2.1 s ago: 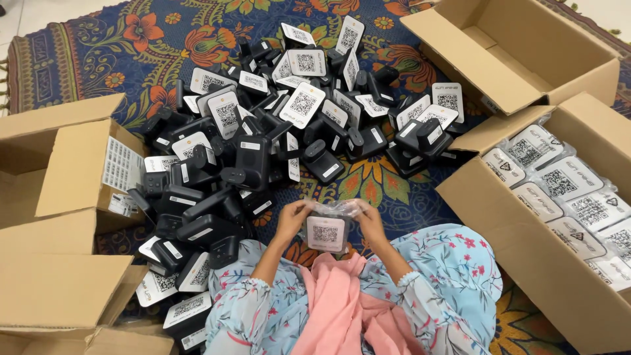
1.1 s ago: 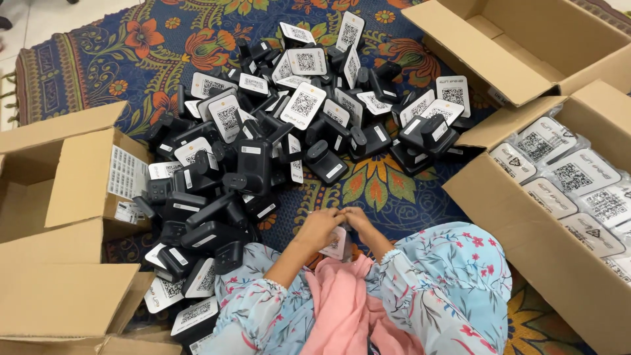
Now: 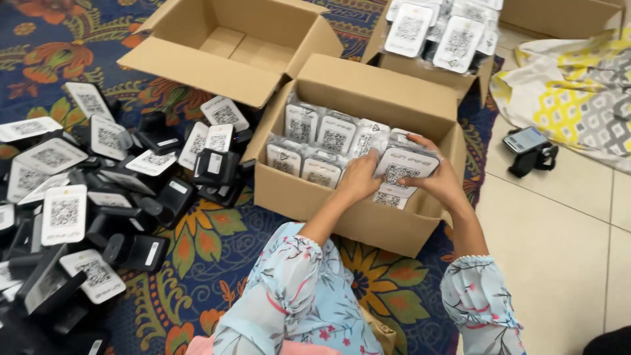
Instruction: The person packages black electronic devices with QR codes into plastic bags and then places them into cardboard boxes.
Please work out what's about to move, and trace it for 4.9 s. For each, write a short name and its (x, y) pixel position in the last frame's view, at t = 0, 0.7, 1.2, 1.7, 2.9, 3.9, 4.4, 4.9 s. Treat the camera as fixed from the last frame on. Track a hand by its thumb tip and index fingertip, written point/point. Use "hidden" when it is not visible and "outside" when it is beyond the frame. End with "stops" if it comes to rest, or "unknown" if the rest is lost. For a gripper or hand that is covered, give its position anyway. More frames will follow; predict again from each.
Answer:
black QR code device in a clear bag: (405, 168) (394, 181) (398, 190) hidden hidden hidden hidden hidden
clear plastic bag: hidden hidden hidden hidden outside (113, 346) (131, 354) (145, 354)
left hand: (382, 178)/(374, 159) (376, 185)/(382, 165) (235, 229)/(223, 206) outside outside outside outside outside/(70, 350)
right hand: (398, 184)/(407, 137) (391, 199)/(399, 171) (246, 227)/(247, 200) outside outside (168, 294)/(171, 291) (136, 333)/(123, 340) (128, 334)/(121, 337)

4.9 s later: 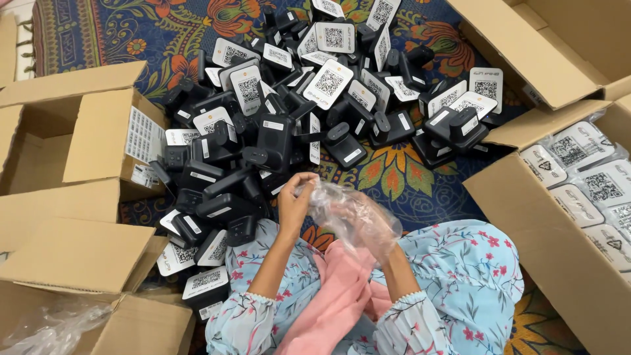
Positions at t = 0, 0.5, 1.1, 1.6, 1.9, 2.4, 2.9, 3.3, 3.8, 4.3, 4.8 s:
black device with white QR code face: (344, 146) (344, 146) (344, 146) (344, 146) (344, 146) (344, 146) (342, 146) (352, 174) (386, 191) (362, 210) (348, 231)
clear plastic bag: (353, 217) (349, 220) (350, 218) (328, 204) (325, 204) (323, 207) (322, 200) (323, 204) (324, 212) (317, 218) (301, 224)
left hand: (312, 182)/(316, 178) (318, 177)/(316, 175) (330, 177)/(323, 175) (293, 177)/(277, 162) (374, 223)/(358, 188) (353, 230)/(354, 215) (319, 208)/(325, 181) (315, 207)/(325, 182) (314, 207)/(330, 185) (312, 211)/(325, 190) (314, 217)/(330, 196)
right hand: (357, 196)/(341, 194) (334, 226)/(332, 198) (322, 245)/(348, 189) (349, 245)/(359, 185) (360, 242)/(361, 197) (360, 229)/(364, 206) (338, 173)/(350, 140) (350, 199)/(362, 173) (389, 206)/(401, 202) (387, 214)/(368, 220) (369, 231)/(363, 234)

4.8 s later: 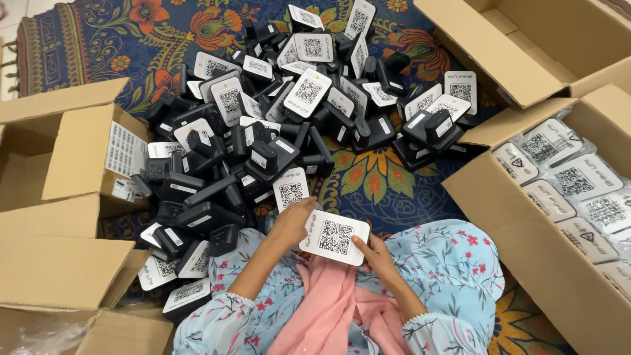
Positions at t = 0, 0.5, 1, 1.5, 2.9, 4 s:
black device with white QR code face: (334, 238) (372, 223) (361, 217) (324, 216) (360, 214) (343, 224)
clear plastic bag: (288, 233) (308, 226) (308, 223) (291, 223) (360, 210) (347, 215)
left hand: (300, 225)/(316, 204) (335, 235)/(340, 210) (310, 220)/(320, 190) (288, 209)/(311, 192) (351, 212)/(345, 184) (348, 191)/(352, 190)
right hand: (355, 237)/(350, 241) (388, 230)/(383, 234) (381, 231)/(372, 233) (345, 227)/(334, 232) (370, 219)/(359, 210) (361, 203)/(362, 196)

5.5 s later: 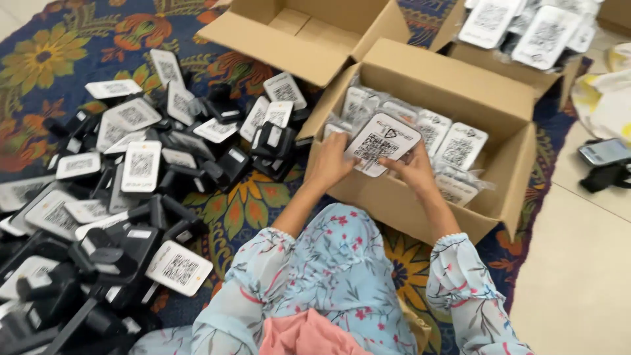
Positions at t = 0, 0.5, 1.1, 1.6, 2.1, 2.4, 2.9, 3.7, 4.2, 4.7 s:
black device with white QR code face: (382, 144) (420, 136) (417, 139) (385, 114) hidden hidden hidden hidden hidden hidden
clear plastic bag: (382, 144) (420, 134) (417, 137) (385, 114) hidden hidden hidden hidden hidden hidden
clear plastic bag: hidden hidden hidden hidden hidden hidden outside outside (148, 295) (175, 294)
left hand: (357, 160)/(348, 140) (396, 145)/(396, 137) (393, 156)/(398, 141) (346, 137)/(349, 124) (120, 259)/(113, 245) outside outside outside (97, 305)/(112, 293) (130, 289)/(140, 277)
right hand: (380, 163)/(398, 126) (419, 147)/(439, 115) (414, 155)/(434, 127) (370, 134)/(393, 110) (131, 265)/(122, 243) outside outside outside (183, 276)/(176, 277) (207, 254)/(165, 280)

